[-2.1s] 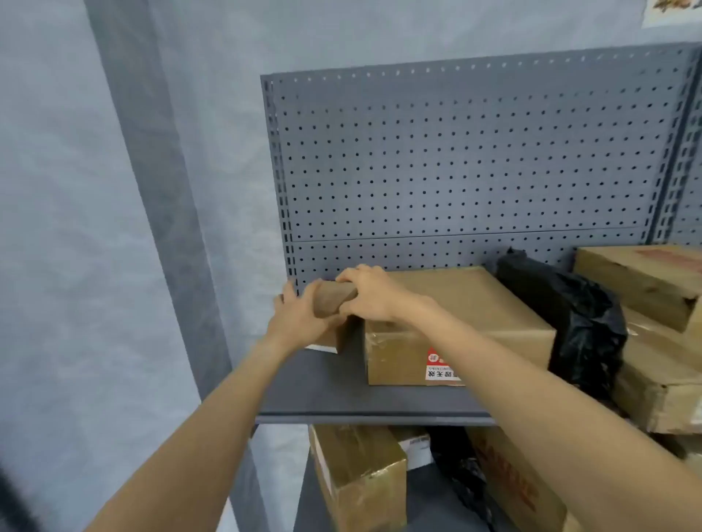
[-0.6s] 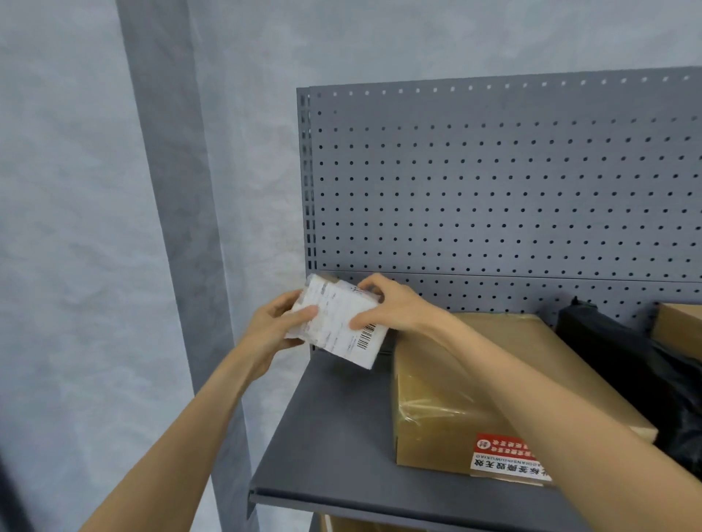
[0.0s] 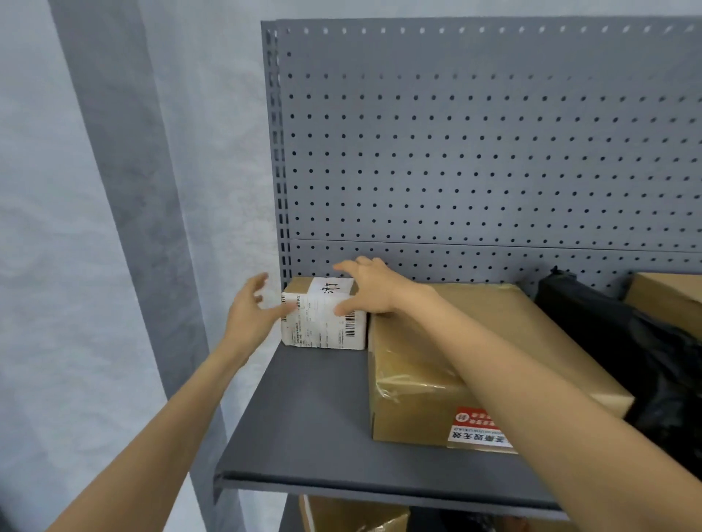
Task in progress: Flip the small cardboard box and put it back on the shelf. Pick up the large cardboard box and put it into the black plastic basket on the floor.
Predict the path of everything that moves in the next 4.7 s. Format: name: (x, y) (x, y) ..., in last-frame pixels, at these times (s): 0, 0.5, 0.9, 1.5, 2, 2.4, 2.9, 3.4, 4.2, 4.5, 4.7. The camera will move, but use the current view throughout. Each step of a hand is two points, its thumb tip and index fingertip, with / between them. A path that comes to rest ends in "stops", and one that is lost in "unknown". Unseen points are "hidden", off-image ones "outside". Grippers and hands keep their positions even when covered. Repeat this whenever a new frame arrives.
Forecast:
small cardboard box with white label: (324, 314) (368, 340) (368, 340) (368, 340) (368, 340) (368, 340) (368, 340) (368, 340) hidden hidden hidden
large cardboard box with red sticker: (483, 362) (474, 363) (497, 332) (492, 195) (463, 191) (414, 184) (422, 190) (453, 191) hidden hidden hidden
left hand: (294, 302)/(268, 273) (441, 419)/(411, 340) (452, 342)/(421, 272) (420, 133)/(386, 101) (367, 222)/(356, 219) (309, 121)/(297, 129) (332, 115)/(300, 107) (347, 204)/(341, 191) unknown
right hand: (334, 309)/(335, 262) (515, 346)/(523, 321) (546, 295)/(537, 283) (553, 291)/(622, 158) (535, 277)/(557, 223) (620, 197)/(594, 176) (548, 228)/(540, 193) (619, 231)/(611, 171) unknown

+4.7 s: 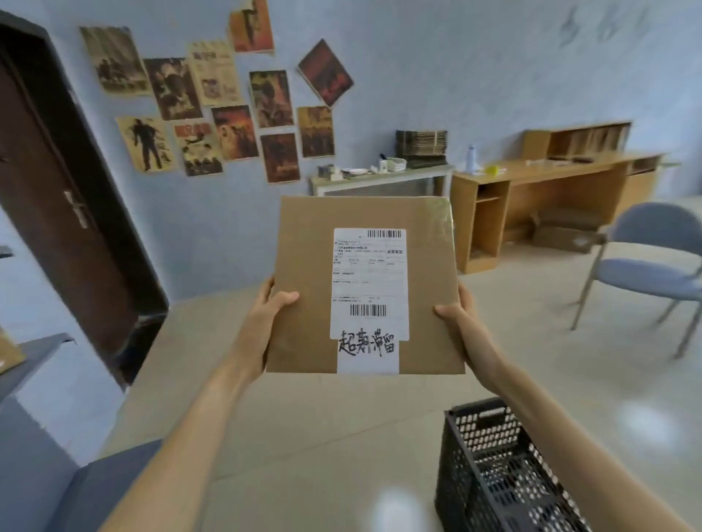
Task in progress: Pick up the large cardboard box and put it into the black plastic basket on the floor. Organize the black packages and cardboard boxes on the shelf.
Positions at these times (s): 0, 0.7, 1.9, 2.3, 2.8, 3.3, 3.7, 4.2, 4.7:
large cardboard box with red sticker: (365, 285) (551, 337) (519, 481) (521, 481) (519, 457) (519, 457) hidden hidden hidden
left hand: (296, 295)/(298, 277) (510, 324)/(509, 310) (496, 452)/(499, 442) (500, 452)/(498, 437) (514, 399)/(515, 390) (417, 308)/(415, 293) (267, 299)/(257, 272) outside unknown
right hand: (435, 306)/(439, 274) (594, 368)/(619, 374) (529, 508)/(551, 531) (529, 506)/outside (547, 431)/(553, 413) (461, 317)/(457, 295) (317, 295)/(304, 268) outside unknown

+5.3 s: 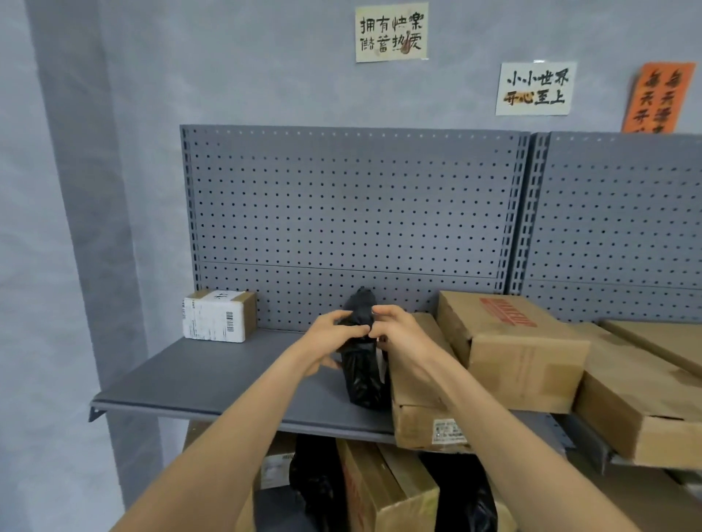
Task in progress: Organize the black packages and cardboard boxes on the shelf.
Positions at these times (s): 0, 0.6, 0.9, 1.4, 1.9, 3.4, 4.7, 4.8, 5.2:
black plastic package with white label: (364, 351) (296, 301) (270, 305) (263, 346) (264, 345) (251, 343) stops
long narrow taped cardboard box: (428, 384) (428, 384) (428, 384) (428, 384) (428, 384) (370, 302) (310, 356) (311, 359) (316, 365)
left hand: (372, 324)/(357, 313) (280, 314)/(278, 303) (251, 317)/(251, 304) (231, 352)/(239, 341) (244, 315)/(229, 296) (404, 315)/(358, 249) (305, 344)/(300, 323) (306, 345)/(301, 325) (304, 350)/(304, 344)
right hand: (368, 332)/(368, 309) (333, 311)/(357, 308) (279, 324)/(291, 319) (279, 345)/(285, 353) (296, 324)/(312, 329) (364, 274)/(380, 280) (348, 339)/(344, 350) (348, 339)/(345, 354) (345, 344)/(353, 355)

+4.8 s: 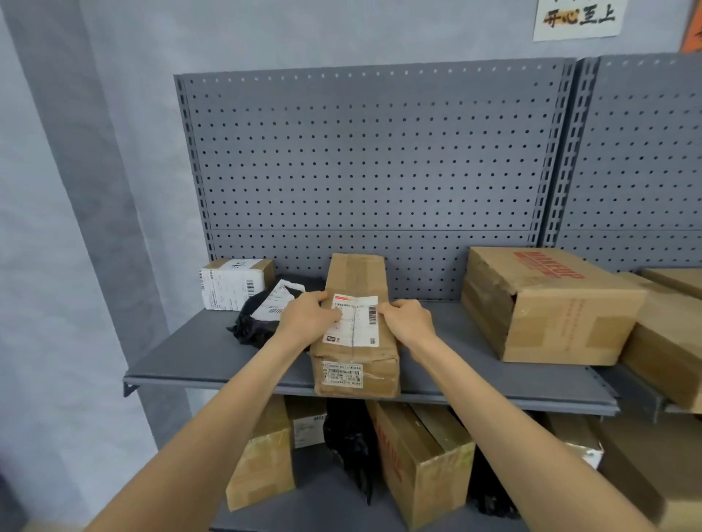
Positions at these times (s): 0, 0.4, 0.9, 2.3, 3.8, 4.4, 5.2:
long narrow taped cardboard box: (355, 324) (357, 330) (361, 337) stops
cardboard box with red lettering: (548, 303) (548, 303) (540, 306) (448, 227) (486, 281) (485, 247) (472, 273)
left hand: (338, 310)/(329, 290) (336, 315)/(333, 309) (531, 297)/(498, 268) (482, 258)/(403, 178) (430, 219)/(412, 210) (436, 231)/(437, 244) (430, 231)/(416, 223)
right hand: (380, 302)/(377, 317) (378, 307)/(385, 318) (565, 261)/(588, 253) (499, 207)/(516, 187) (596, 222)/(551, 235) (614, 183)/(574, 189) (530, 228)/(503, 265)

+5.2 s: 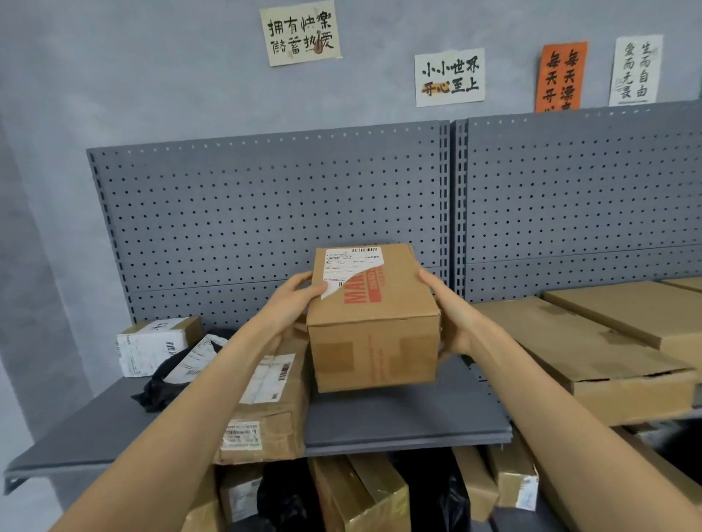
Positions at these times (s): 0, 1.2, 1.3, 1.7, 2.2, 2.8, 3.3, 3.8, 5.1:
cardboard box with red lettering: (371, 316) (352, 342) stops
flat rectangular cardboard box: (581, 356) (581, 356) (581, 356) (632, 360) (648, 339) (605, 271) (677, 269) (651, 275) (525, 301)
left hand: (326, 280)/(320, 272) (439, 264)/(435, 265) (488, 287)/(476, 292) (550, 336)/(529, 348) (546, 309)/(514, 312) (504, 231)/(481, 252) (536, 275)/(521, 202) (559, 274)/(553, 212) (455, 270)/(446, 276)
right hand: (415, 270)/(402, 305) (527, 293)/(536, 291) (566, 308)/(572, 303) (586, 345)/(578, 332) (590, 329)/(572, 314) (554, 335)/(543, 263) (662, 249)/(612, 217) (607, 253)/(566, 198) (541, 290)/(528, 296)

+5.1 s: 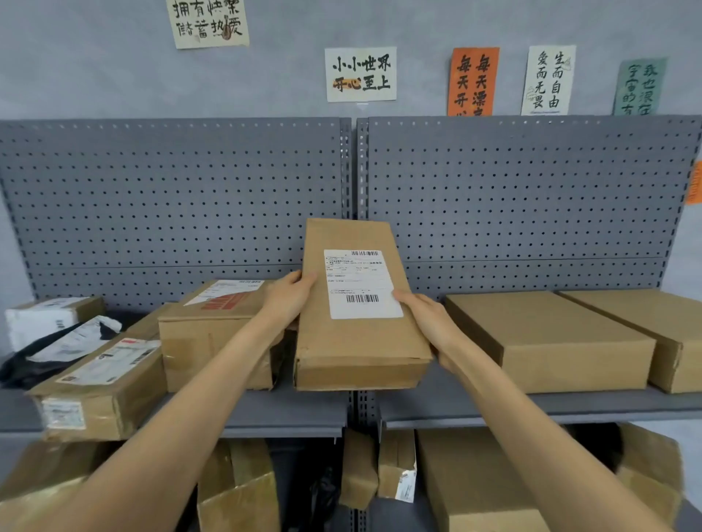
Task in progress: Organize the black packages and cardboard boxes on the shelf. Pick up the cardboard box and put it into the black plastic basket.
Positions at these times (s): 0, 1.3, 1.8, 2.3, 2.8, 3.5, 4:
flat rectangular cardboard box: (356, 302) (337, 367) (328, 361) stops
square cardboard box with corner label: (548, 337) (548, 337) (546, 340) (568, 336) (506, 280) (498, 230) (494, 237)
left hand: (313, 267)/(316, 272) (315, 324)/(325, 316) (512, 348)/(480, 313) (527, 339)/(512, 323) (475, 233)/(460, 232) (441, 253)/(383, 214) (434, 257)/(411, 244)
right hand: (393, 292)/(393, 298) (370, 327)/(387, 331) (599, 314)/(610, 310) (595, 315)/(596, 316) (543, 319)/(547, 245) (554, 273)/(538, 265) (556, 263)/(536, 256)

